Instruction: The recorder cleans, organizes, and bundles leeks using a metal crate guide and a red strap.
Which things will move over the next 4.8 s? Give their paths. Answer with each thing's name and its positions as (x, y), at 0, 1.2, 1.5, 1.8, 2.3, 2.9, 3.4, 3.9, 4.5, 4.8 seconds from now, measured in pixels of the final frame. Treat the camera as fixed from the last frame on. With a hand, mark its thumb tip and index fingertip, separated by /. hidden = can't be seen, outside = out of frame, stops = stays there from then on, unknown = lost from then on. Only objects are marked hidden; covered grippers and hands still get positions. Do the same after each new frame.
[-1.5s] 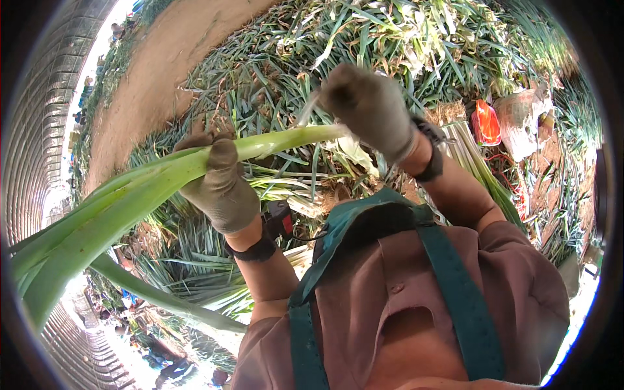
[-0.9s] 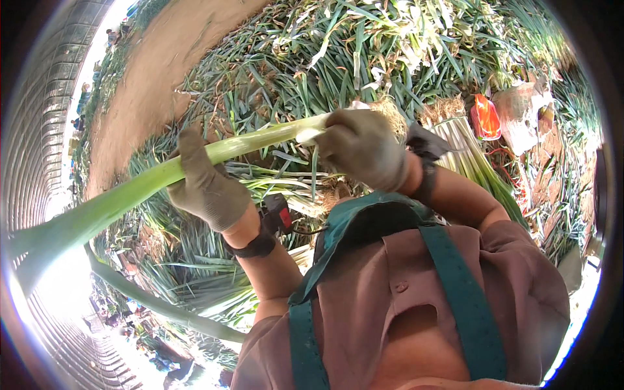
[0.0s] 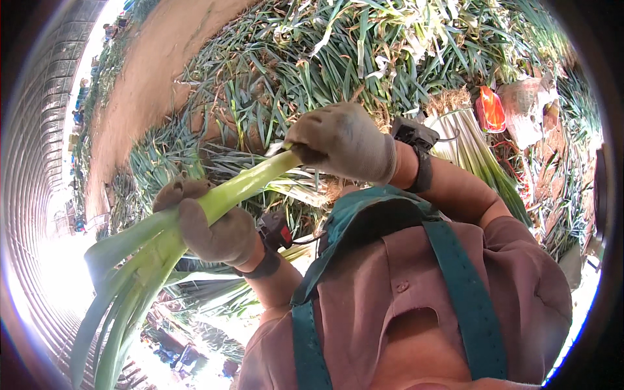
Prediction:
long leek with roots: (229, 193) (246, 169) (252, 175) (240, 187) (230, 187) (196, 199) (179, 206) (192, 200) (169, 206) (183, 208)
leek outer leaf and sheath: hidden (325, 186) (318, 191) (309, 208) (433, 59) hidden hidden hidden hidden hidden
left hand: (183, 200)/(171, 189) (185, 158)/(197, 164) (200, 163)/(211, 170) (225, 173)/(219, 182) (181, 220)/(193, 220) (151, 242)/(169, 242) (138, 247)/(152, 247) (144, 244)/(155, 243) (137, 252)/(149, 249) (137, 261)/(150, 259)
right hand: (303, 147)/(300, 139) (344, 214)/(344, 193) (354, 200)/(365, 196) (375, 215)/(383, 205) outside (261, 149)/(251, 139) (241, 159)/(235, 148) (221, 126)/(218, 119) (207, 164)/(197, 154) (218, 126)/(209, 125)

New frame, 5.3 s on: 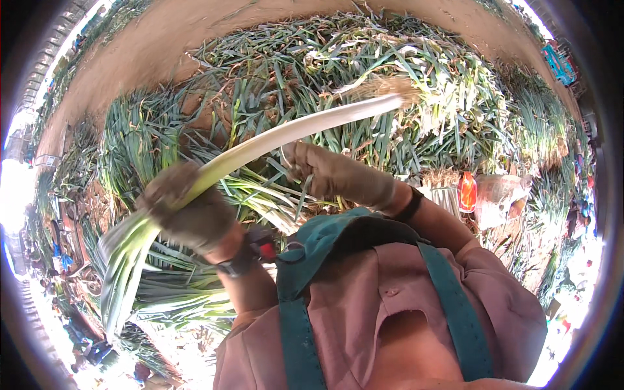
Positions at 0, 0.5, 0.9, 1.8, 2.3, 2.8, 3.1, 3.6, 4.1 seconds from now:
long leek with roots: (224, 164) (360, 66) (343, 156) (429, 263) (459, 250) (504, 250) (490, 257) (471, 252) (460, 235)
left hand: (150, 199)/(165, 187) (286, 140)/(265, 117) (276, 83)/(291, 96) (260, 142)/(256, 138) (288, 195)/(281, 194) (432, 218)/(436, 211) (444, 229)/(454, 222) (439, 243)/(446, 233) (438, 244)/(444, 235)
right hand: (312, 177)/(296, 149) (358, 59)/(344, 65) (373, 199)/(369, 186) (451, 293)/(455, 282) (465, 275)/(468, 271) (501, 283)/(510, 271) (494, 291)/(502, 277) (485, 284)/(490, 270) (470, 260)/(473, 251)

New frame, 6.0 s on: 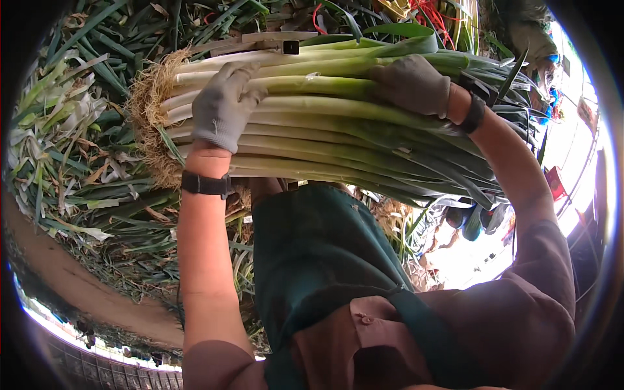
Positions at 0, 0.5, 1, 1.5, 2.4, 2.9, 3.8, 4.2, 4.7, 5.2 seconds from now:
long leek with roots: (331, 86) (330, 83) (315, 86) (324, 86) (320, 82) (326, 81) (321, 89) stops
left hand: (258, 90)/(255, 70) (246, 93)/(251, 88) (56, 154)/(59, 153) (198, 117)/(188, 100) (242, 125)/(232, 109) (244, 125)/(218, 109) (216, 106)/(205, 95) (224, 117)/(207, 105) (245, 130)/(233, 112) (238, 119)/(213, 102)
right hand: (373, 85)/(377, 79) (372, 83)/(377, 78) (363, 89)/(376, 80) (377, 92)/(392, 87) (386, 113)/(388, 74) (381, 109)/(387, 79) (365, 137)/(376, 85) (356, 130)/(371, 80) (356, 128)/(369, 78) (339, 108)/(341, 71)

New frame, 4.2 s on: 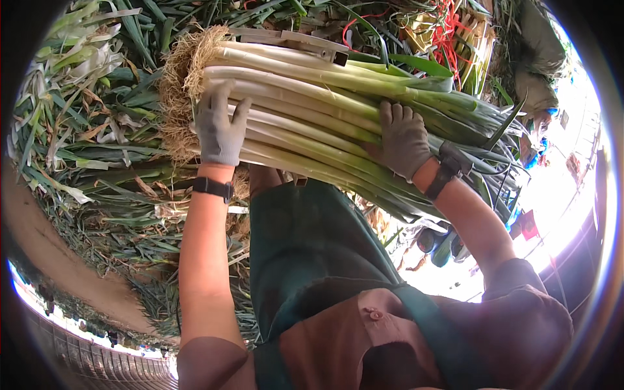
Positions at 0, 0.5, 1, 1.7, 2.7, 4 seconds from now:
left hand: (253, 103)/(241, 87) (267, 121)/(262, 101) (264, 109)/(244, 87) (251, 106)/(237, 90) (283, 94)/(280, 76) (197, 105)/(196, 110)
right hand: (367, 144)/(390, 103) (368, 142)/(389, 102) (360, 122)/(371, 91) (348, 122)/(365, 103) (351, 141)/(372, 80) (340, 139)/(361, 78)

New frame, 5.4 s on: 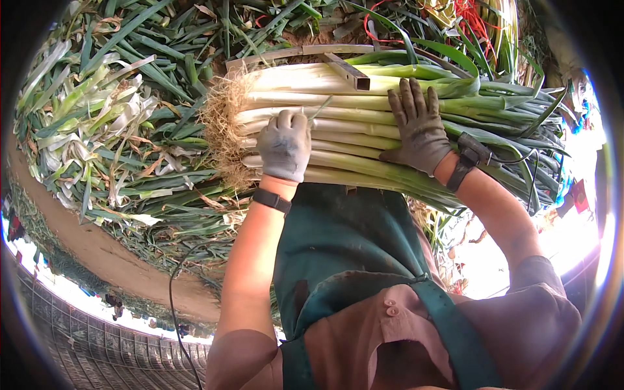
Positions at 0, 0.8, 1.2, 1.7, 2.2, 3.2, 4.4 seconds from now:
thin green tying strip: (314, 113) (329, 111) (295, 91) (296, 78) (291, 77) (275, 78) (301, 73)
left hand: (302, 117)/(299, 114) (304, 97)/(307, 90) (280, 87)/(279, 79) (286, 86)/(283, 82) (280, 85)/(278, 82) (268, 88)/(264, 86) (298, 83)/(294, 81)
right hand: (384, 150)/(395, 88) (388, 151)/(399, 88) (383, 155)/(398, 91) (376, 134)/(395, 79) (439, 82)/(451, 84) (494, 109)/(486, 103) (397, 176)/(413, 112)

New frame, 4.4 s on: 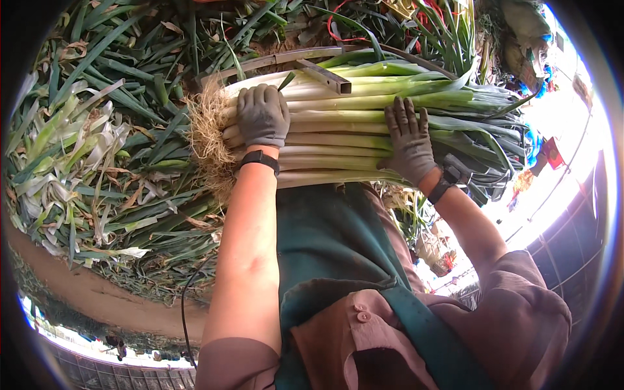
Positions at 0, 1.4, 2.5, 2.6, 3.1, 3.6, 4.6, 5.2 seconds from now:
thin green tying strip: (285, 82) (292, 78) (284, 92) (281, 85) (229, 74) (231, 81) (240, 67) (237, 76)
left hand: (279, 91)/(275, 90) (284, 89)/(280, 90) (278, 96)/(277, 89) (276, 91)/(276, 87) (233, 84)/(245, 81) (236, 85)/(241, 96) (242, 73)/(242, 93) (243, 76)/(242, 95)
right hand: (381, 166)/(389, 106) (365, 171)/(368, 119) (378, 131)/(374, 112) (364, 90)/(361, 71) (229, 55)/(234, 52) (239, 77)/(240, 77) (215, 48)/(226, 42) (204, 63)/(209, 60)

